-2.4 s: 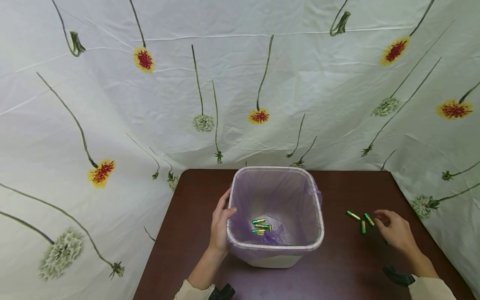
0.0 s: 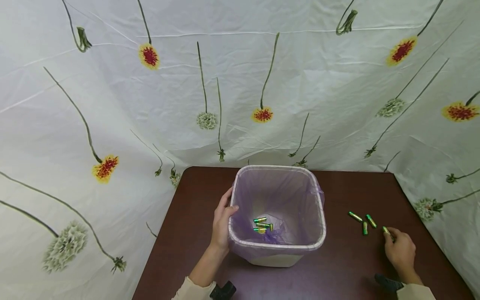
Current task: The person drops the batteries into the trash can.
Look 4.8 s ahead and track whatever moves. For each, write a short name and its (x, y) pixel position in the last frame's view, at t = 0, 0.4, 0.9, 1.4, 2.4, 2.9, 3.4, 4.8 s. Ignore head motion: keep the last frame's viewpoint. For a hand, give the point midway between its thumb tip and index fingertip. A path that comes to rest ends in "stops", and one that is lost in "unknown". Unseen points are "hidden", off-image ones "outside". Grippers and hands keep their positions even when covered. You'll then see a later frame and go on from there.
green and gold battery: (387, 232) (385, 225) (376, 212) (365, 200) (334, 170) (316, 168) (296, 171) (274, 223)
right hand: (377, 230) (375, 223) (365, 210) (354, 199) (323, 172) (305, 171) (285, 174) (300, 173)

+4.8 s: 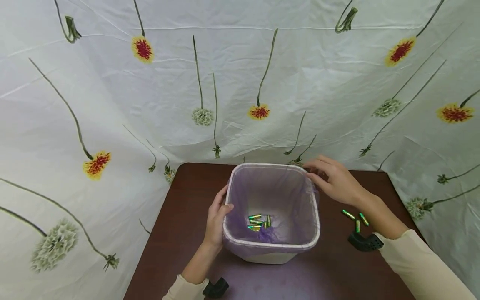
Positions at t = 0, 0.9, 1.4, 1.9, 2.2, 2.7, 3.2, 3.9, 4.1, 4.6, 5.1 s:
green and gold battery: (358, 226) (358, 226) (358, 226) (358, 226) (358, 226) (358, 226) (358, 226) (359, 226) (361, 225) (367, 223) (363, 210)
right hand: (296, 172) (321, 180) (329, 184) (337, 192) (340, 196) (343, 206) (348, 216) (352, 227) (354, 226) (357, 221) (352, 210)

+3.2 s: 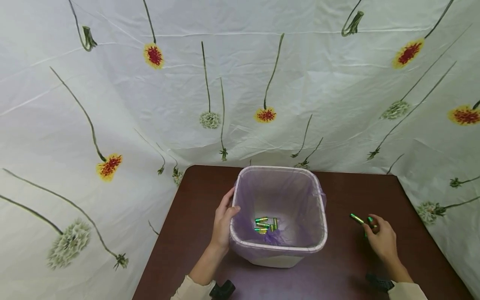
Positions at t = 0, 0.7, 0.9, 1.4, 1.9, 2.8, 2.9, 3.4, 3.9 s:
green and gold battery: (367, 230) (368, 230) (370, 229) (376, 226) (372, 214) (360, 193) (360, 191) (350, 181) (322, 175)
right hand: (356, 220) (360, 231) (363, 230) (366, 225) (361, 213) (350, 194) (348, 192) (340, 181) (314, 176)

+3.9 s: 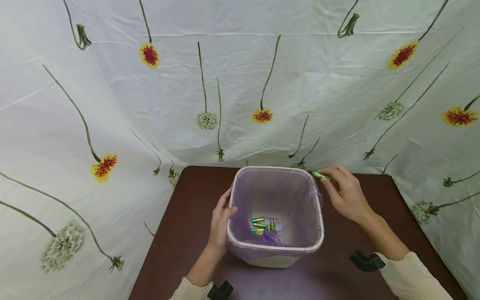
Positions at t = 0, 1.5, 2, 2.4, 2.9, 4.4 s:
green and gold battery: (319, 175) (277, 231) stops
right hand: (310, 177) (306, 180) (326, 183) (331, 185) (339, 194) (344, 219)

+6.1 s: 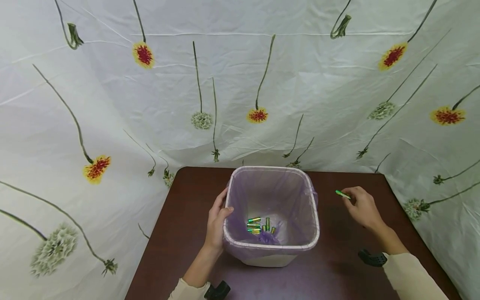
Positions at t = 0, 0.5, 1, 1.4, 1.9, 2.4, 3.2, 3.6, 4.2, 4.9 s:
green and gold battery: (343, 195) (339, 189) (332, 183) (328, 179) (319, 174) (303, 174) (289, 215) (282, 236) stops
right hand: (332, 195) (328, 190) (321, 184) (318, 180) (309, 176) (295, 176) (285, 176) (293, 177) (310, 178) (331, 183)

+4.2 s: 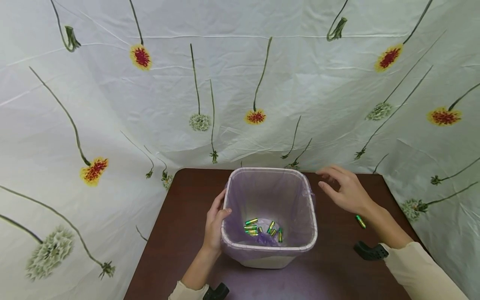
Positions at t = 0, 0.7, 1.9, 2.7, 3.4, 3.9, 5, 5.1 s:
green and gold battery: (361, 222) (361, 222) (361, 222) (360, 222) (360, 222) (358, 216) (339, 183) (336, 182)
right hand: (308, 179) (329, 183) (352, 205) (350, 219) (350, 219) (347, 213) (325, 184) (322, 181)

